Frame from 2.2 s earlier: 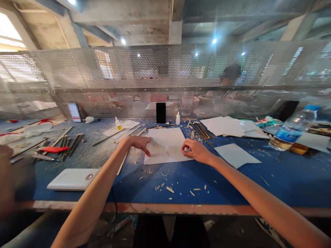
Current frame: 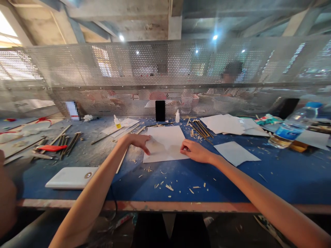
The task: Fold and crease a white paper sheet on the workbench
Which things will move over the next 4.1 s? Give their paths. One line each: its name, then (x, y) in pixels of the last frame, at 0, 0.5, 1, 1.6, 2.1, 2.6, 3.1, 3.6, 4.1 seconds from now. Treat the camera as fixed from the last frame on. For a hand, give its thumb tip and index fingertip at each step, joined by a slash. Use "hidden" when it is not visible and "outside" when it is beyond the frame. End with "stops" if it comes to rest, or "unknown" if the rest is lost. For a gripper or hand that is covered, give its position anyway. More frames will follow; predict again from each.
right hand: (181, 151)/(183, 152) (178, 154)/(179, 155) (180, 153)/(180, 156) (176, 153)/(177, 155) (186, 145)/(189, 147) (181, 146)/(183, 147) (181, 149)/(181, 150) (183, 149)/(184, 150) (183, 152)/(185, 153)

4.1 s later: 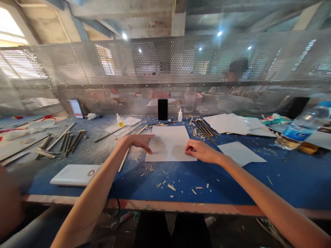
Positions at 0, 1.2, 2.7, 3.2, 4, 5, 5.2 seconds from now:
white paper sheet: (170, 143) (167, 141) (165, 141) (176, 144) stops
left hand: (151, 154)/(157, 135) (149, 154)/(156, 138) (149, 154)/(156, 139) (160, 157)/(164, 140) stops
right hand: (185, 152)/(188, 153) (185, 151)/(188, 152) (183, 153)/(184, 154) (176, 155)/(178, 156) (181, 156)/(182, 157) (178, 156)/(178, 157) (179, 153)/(180, 155)

